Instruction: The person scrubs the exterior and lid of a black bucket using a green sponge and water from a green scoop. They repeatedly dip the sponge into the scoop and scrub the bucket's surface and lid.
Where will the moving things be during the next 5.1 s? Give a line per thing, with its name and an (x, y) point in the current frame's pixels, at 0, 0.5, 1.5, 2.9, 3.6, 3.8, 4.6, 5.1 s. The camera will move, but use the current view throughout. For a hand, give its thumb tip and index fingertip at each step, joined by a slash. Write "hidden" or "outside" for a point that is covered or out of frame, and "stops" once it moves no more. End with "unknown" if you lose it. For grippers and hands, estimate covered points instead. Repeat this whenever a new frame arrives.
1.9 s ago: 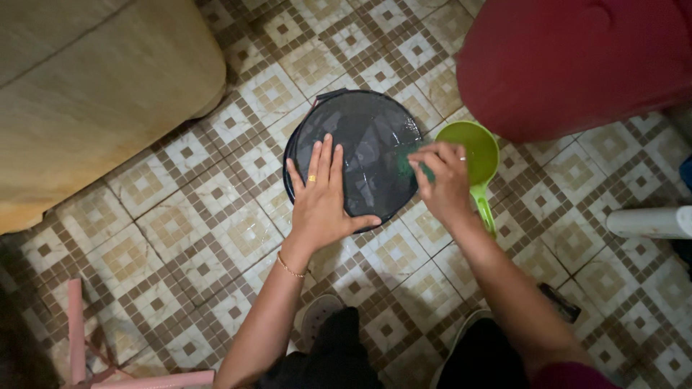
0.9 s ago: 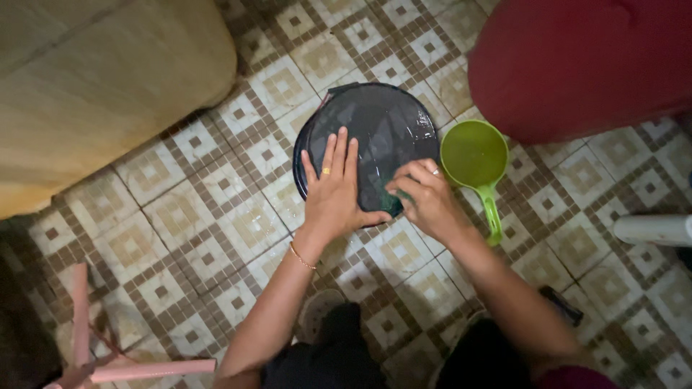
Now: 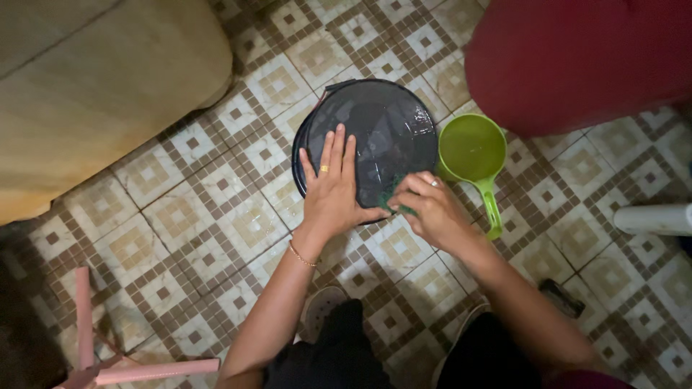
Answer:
green sponge: (397, 199) (399, 199) (415, 194) (398, 200) (406, 188) (425, 149) (421, 151) (420, 151)
right hand: (405, 215)/(393, 205) (414, 212)/(393, 206) (429, 205)/(413, 202) (397, 203)/(392, 195) (409, 189)/(404, 183) (426, 156)/(422, 149) stops

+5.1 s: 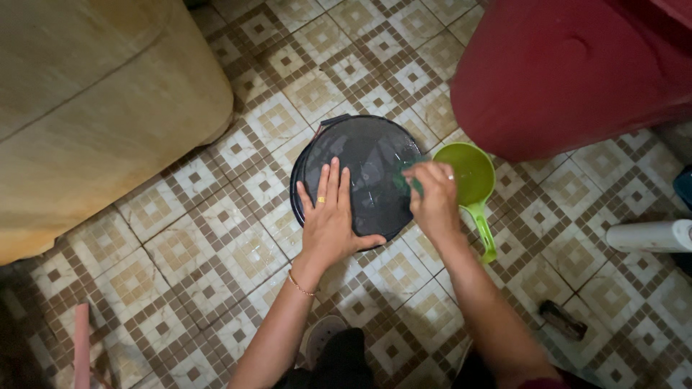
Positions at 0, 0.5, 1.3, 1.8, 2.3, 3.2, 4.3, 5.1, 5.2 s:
green sponge: (407, 179) (416, 178) (411, 183) (411, 172) (402, 196) (400, 220) (416, 170) (414, 184) (409, 204)
right hand: (413, 184)/(406, 175) (425, 190)/(417, 176) (418, 197)/(415, 184) (418, 180)/(409, 168) (408, 204)/(401, 189) (407, 226)/(404, 216) (425, 178)/(419, 166) (420, 197)/(415, 184) (414, 213)/(408, 202)

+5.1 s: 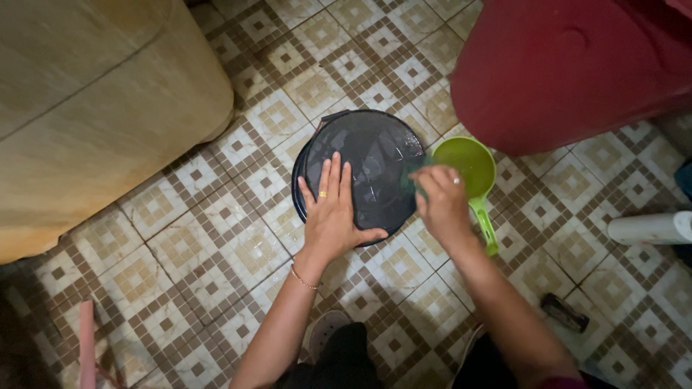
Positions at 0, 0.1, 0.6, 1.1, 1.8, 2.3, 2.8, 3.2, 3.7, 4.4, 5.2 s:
green sponge: (413, 178) (408, 198) (411, 169) (412, 175) (388, 222) (393, 223) (409, 197) (385, 196) (396, 202) (393, 200) (387, 190)
left hand: (387, 239)/(341, 164) (386, 241)/(340, 165) (386, 238)/(340, 164) (385, 240)/(340, 165) (382, 241)/(341, 165) (383, 240)/(341, 165) (386, 240)/(342, 165) (385, 242)/(343, 167) (387, 237)/(342, 165) (387, 224)/(342, 164) (388, 225)/(343, 164)
right hand: (419, 192)/(414, 179) (413, 207)/(407, 196) (418, 182)/(411, 167) (418, 183)/(411, 172) (394, 237)/(384, 228) (400, 236)/(391, 226) (410, 191)/(406, 187) (390, 213)/(377, 196) (402, 230)/(385, 209) (400, 218)/(387, 203) (392, 204)/(381, 189)

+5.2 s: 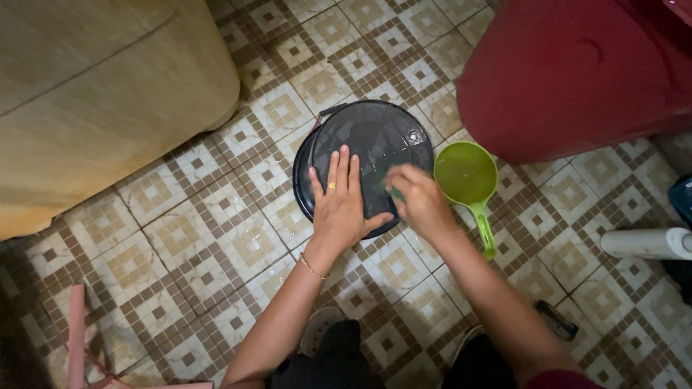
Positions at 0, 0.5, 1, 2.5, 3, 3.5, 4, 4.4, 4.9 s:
green sponge: (393, 185) (397, 197) (389, 171) (398, 195) (393, 177) (390, 166) (398, 172) (404, 196) (403, 176)
right hand: (397, 199)/(387, 183) (402, 216)/(392, 197) (392, 187)/(383, 170) (399, 215)/(391, 195) (395, 189)/(386, 171) (393, 173)/(385, 157) (397, 178)/(391, 166) (406, 210)/(397, 193) (405, 183)/(399, 167)

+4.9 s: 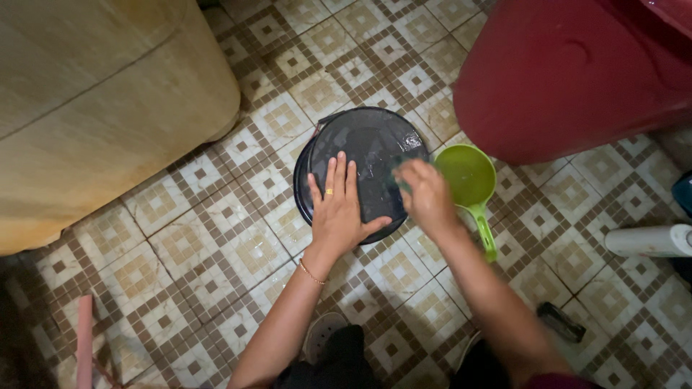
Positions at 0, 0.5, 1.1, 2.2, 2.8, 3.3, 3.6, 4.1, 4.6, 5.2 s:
green sponge: (399, 180) (403, 167) (409, 171) (386, 172) (389, 199) (397, 185) (405, 183) (402, 197) (404, 185) (404, 179)
right hand: (401, 187)/(395, 171) (406, 175)/(398, 159) (407, 178)/(402, 166) (390, 182)/(381, 166) (392, 216)/(383, 197) (401, 195)/(392, 177) (408, 189)/(398, 176) (404, 216)/(395, 196) (407, 197)/(400, 179) (407, 190)/(398, 171)

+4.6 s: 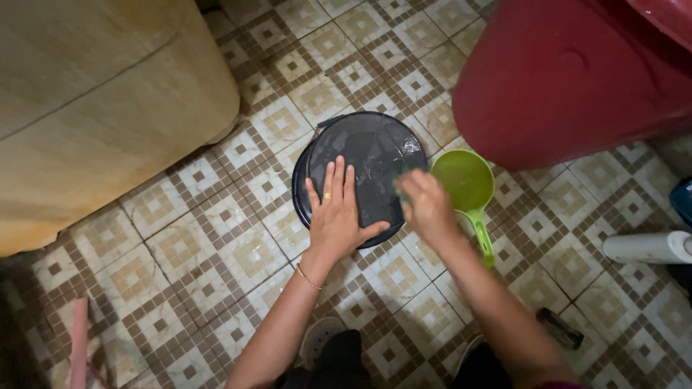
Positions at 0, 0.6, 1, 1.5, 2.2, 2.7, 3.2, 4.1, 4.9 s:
black bucket: (362, 178) (363, 180) (362, 180) (362, 181) (363, 181) (363, 180) (363, 179) (359, 182) (357, 192)
green sponge: (402, 190) (402, 184) (391, 192) (392, 208) (391, 203) (394, 207) (391, 181) (377, 218) (364, 211)
left hand: (388, 227)/(346, 167) (389, 229)/(347, 167) (388, 228)/(347, 168) (389, 228)/(348, 168) (389, 227)/(348, 168) (389, 228)/(348, 168) (377, 211)/(316, 168) (302, 180)/(300, 151) (304, 175)/(308, 149)
right hand: (406, 202)/(398, 184) (405, 195)/(396, 176) (395, 203)/(383, 185) (394, 220)/(385, 203) (394, 213)/(383, 197) (396, 219)/(386, 202) (392, 192)/(381, 172) (384, 231)/(369, 212) (376, 223)/(357, 202)

